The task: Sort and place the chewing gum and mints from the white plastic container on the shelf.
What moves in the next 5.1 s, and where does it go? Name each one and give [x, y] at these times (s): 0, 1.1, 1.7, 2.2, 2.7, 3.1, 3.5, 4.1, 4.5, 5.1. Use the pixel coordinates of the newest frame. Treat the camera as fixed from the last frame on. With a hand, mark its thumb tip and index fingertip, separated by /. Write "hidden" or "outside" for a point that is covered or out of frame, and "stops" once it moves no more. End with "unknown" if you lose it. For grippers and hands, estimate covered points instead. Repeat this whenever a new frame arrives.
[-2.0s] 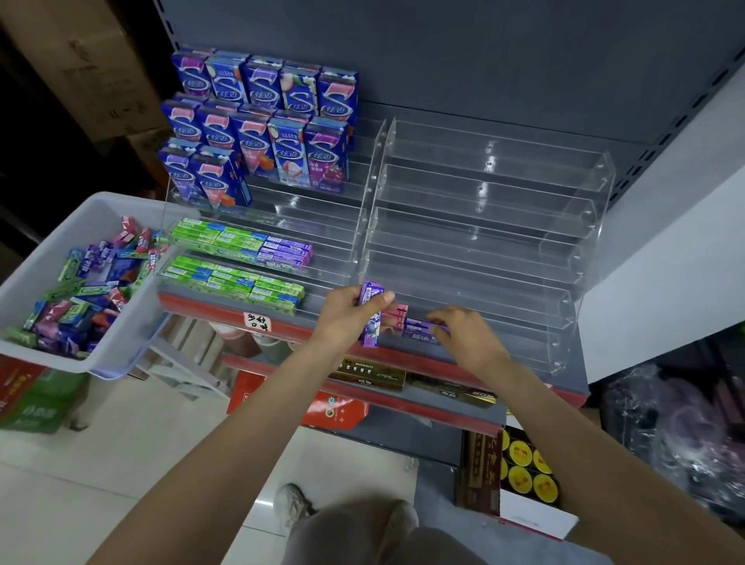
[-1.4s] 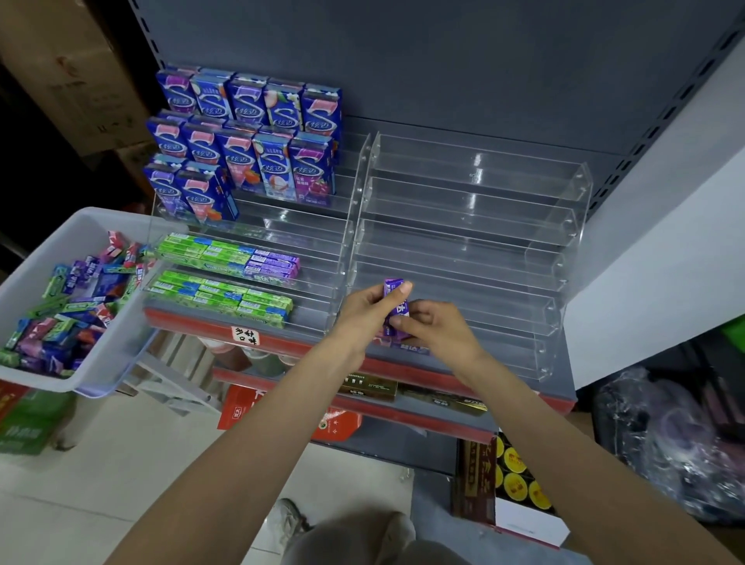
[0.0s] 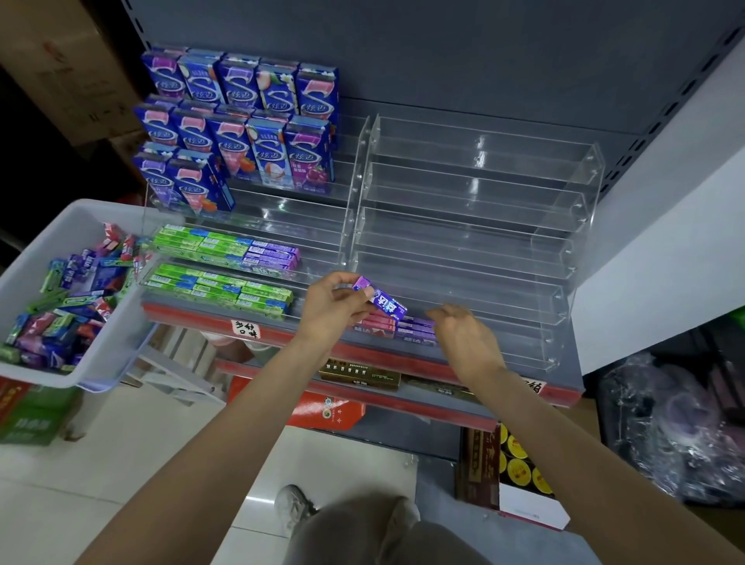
purple gum stick pack: [381, 298] [466, 308] [432, 316] [431, 316] [422, 313] [422, 313] [422, 313] [422, 313] [422, 313] hidden
left hand: [371, 289]/[365, 279] [393, 337]/[404, 309] [376, 333]/[402, 309] [390, 335]/[403, 309] [386, 327]/[395, 300] [386, 327]/[394, 298] [385, 326]/[393, 300] [384, 321]/[394, 297] [218, 274]/[226, 262] [49, 270]/[62, 263]
right hand: [453, 340]/[429, 313] [465, 310]/[469, 297] [453, 323]/[448, 311] [447, 334]/[450, 320] [434, 342]/[438, 315] [430, 336]/[438, 307] [434, 335]/[442, 311] [421, 332]/[426, 307] [252, 279]/[250, 262] [81, 262]/[92, 254]

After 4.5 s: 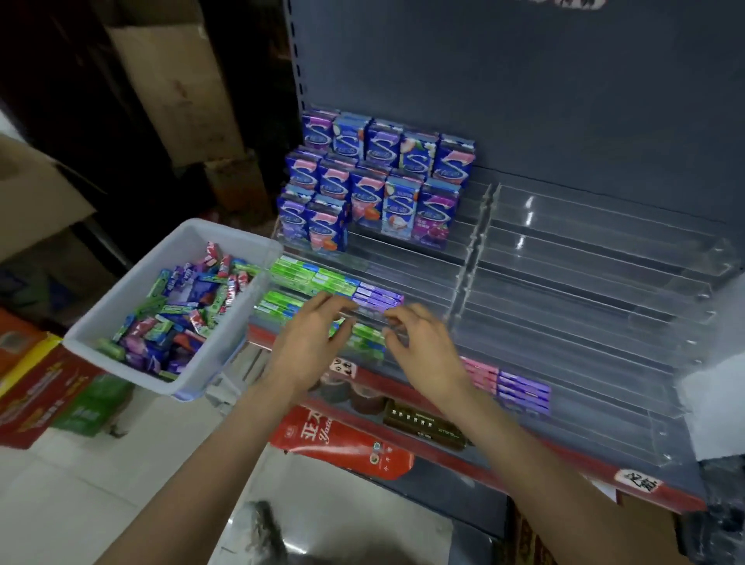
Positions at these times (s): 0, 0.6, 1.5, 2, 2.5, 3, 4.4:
blue watermelon gum box: hidden hidden [192, 284] [137, 283] [131, 284] [130, 280] [314, 180]
blue and orange gum box: hidden hidden hidden hidden [174, 314] [159, 291] [366, 205]
left hand: [350, 317]/[356, 305] [168, 281]/[177, 275] [177, 283]/[184, 279] [129, 284]/[134, 275] [123, 283]/[130, 274] [121, 281]/[130, 270] [308, 176]/[308, 171]
right hand: [384, 327]/[379, 309] [200, 278]/[208, 271] [192, 289]/[197, 290] [184, 311]/[193, 307] [187, 320]/[192, 325] [180, 288]/[182, 289] [381, 212]/[389, 202]

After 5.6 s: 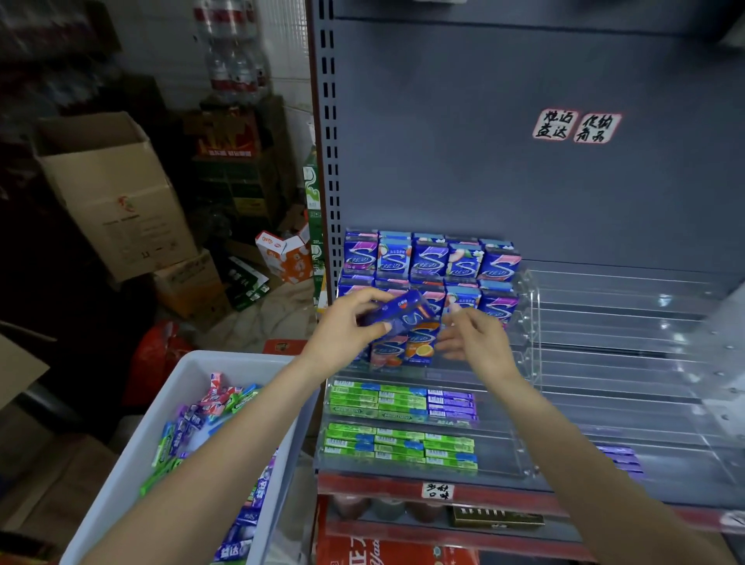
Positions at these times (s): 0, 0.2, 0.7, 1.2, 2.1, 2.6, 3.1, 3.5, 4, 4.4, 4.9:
blue watermelon gum box: [399, 315] [410, 312] [434, 316] [426, 343] [421, 348] [425, 353] stops
blue and red gum box: [244, 514] [244, 514] [244, 514] [244, 514] [244, 514] [244, 514] [244, 514] [248, 515] [211, 489] [157, 508] [153, 509]
left hand: [391, 326]/[396, 300] [405, 324]/[420, 299] [413, 318]/[408, 292] [381, 337]/[393, 305] [386, 341]/[393, 311] [244, 417]/[249, 401] [207, 518]/[222, 487] [223, 514]/[240, 490] [193, 492]/[198, 480] [139, 510]/[141, 493] [134, 515]/[139, 496]
right hand: [451, 304]/[440, 321] [442, 297]/[428, 307] [457, 305]/[457, 293] [433, 334]/[427, 314] [425, 348]/[424, 324] [286, 417]/[283, 401] [253, 517]/[289, 460] [260, 520]/[292, 462] [255, 514]/[279, 461] [210, 525]/[218, 501] [231, 527]/[231, 532]

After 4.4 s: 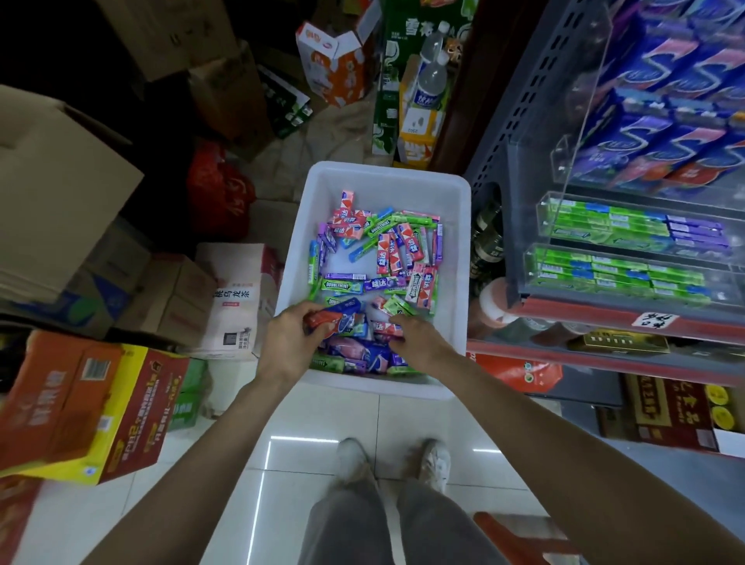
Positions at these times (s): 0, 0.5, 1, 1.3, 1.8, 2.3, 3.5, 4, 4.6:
blue and red gum box: [338, 320] [331, 322] [329, 320] [336, 303] [504, 173] outside outside outside outside
blue and purple gum box: hidden [400, 359] [401, 357] [398, 300] [600, 181] outside outside outside hidden
left hand: [331, 321]/[323, 306] [328, 325]/[321, 308] [322, 321]/[316, 308] [330, 294]/[325, 291] [482, 164]/[475, 141] outside outside [744, 151]/outside outside
right hand: [393, 338]/[388, 318] [399, 340]/[394, 344] [391, 345]/[395, 353] [406, 298]/[415, 305] [591, 189]/[611, 120] outside outside outside outside

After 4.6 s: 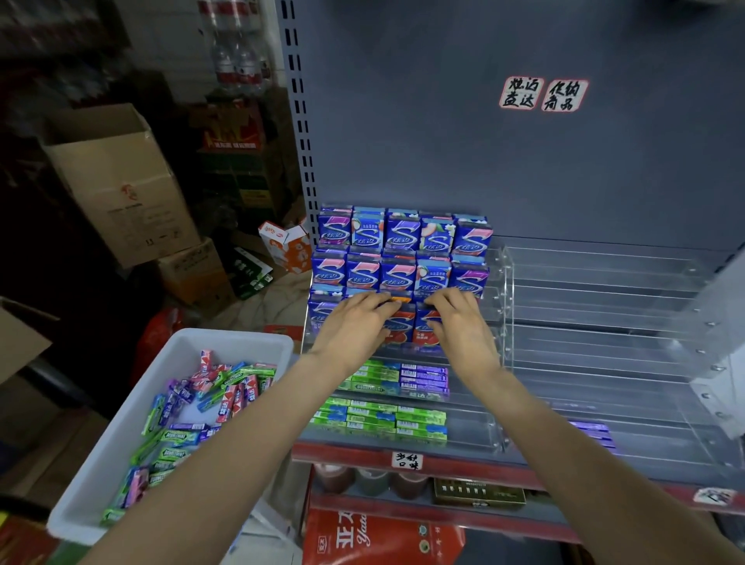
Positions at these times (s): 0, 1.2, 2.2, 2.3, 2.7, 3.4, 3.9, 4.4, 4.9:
blue and pink strawberry gum box: [177, 499] [177, 499] [177, 499] [177, 499] [181, 493] [156, 411] [267, 330] [411, 295] [416, 300]
blue and white floral gum box: hidden hidden [205, 444] [208, 443] [218, 435] [191, 405] [308, 355] [488, 309] [465, 321]
left hand: [389, 322]/[401, 287] [101, 478]/[97, 418] [96, 473]/[105, 426] [105, 463]/[119, 423] [156, 496]/[183, 458] [146, 425]/[139, 420] [275, 351]/[265, 333] [420, 309]/[398, 264] [421, 314]/[407, 270]
right hand: [431, 322]/[429, 300] [167, 468]/[186, 441] [187, 449]/[213, 437] [191, 446]/[216, 439] [219, 433]/[233, 423] [193, 419]/[198, 405] [311, 353]/[327, 326] [491, 312]/[507, 294] [472, 321]/[476, 293]

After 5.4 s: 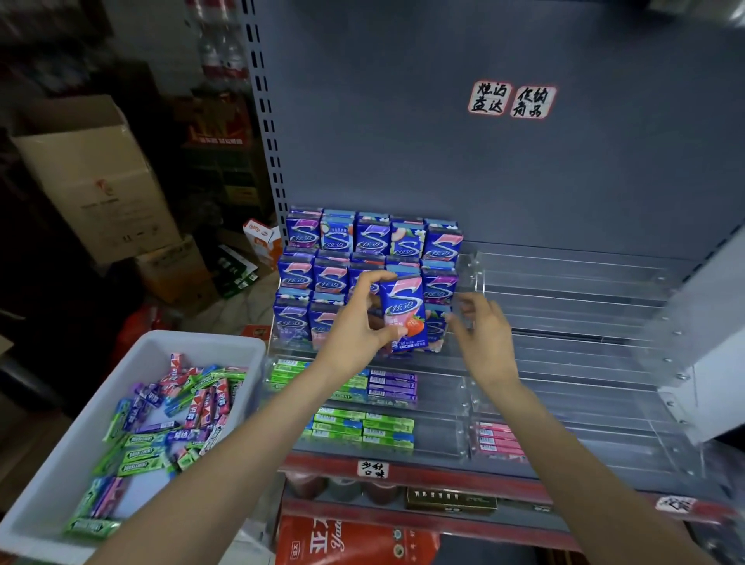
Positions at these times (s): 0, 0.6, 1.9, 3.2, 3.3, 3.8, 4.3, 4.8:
blue and pink strawberry gum box: [404, 313] [444, 326] [393, 333] hidden hidden hidden hidden hidden
green Doublemint gum packs: hidden hidden hidden [204, 375] [205, 377] [213, 378] [212, 381] [217, 365]
green Doublemint gum pack: hidden hidden hidden [166, 385] [166, 385] [166, 385] [167, 400] [156, 352]
left hand: [408, 326]/[397, 278] [385, 333]/[396, 293] [152, 370]/[156, 356] [178, 393]/[192, 366] [177, 395]/[193, 368] [175, 401]/[198, 370] [181, 404]/[194, 391] [170, 360]/[174, 355]
right hand: [448, 313]/[456, 295] [450, 322]/[454, 299] [198, 360]/[195, 353] [210, 381]/[216, 363] [208, 381]/[217, 364] [209, 381]/[222, 376] [211, 379]/[224, 376] [203, 360]/[215, 366]

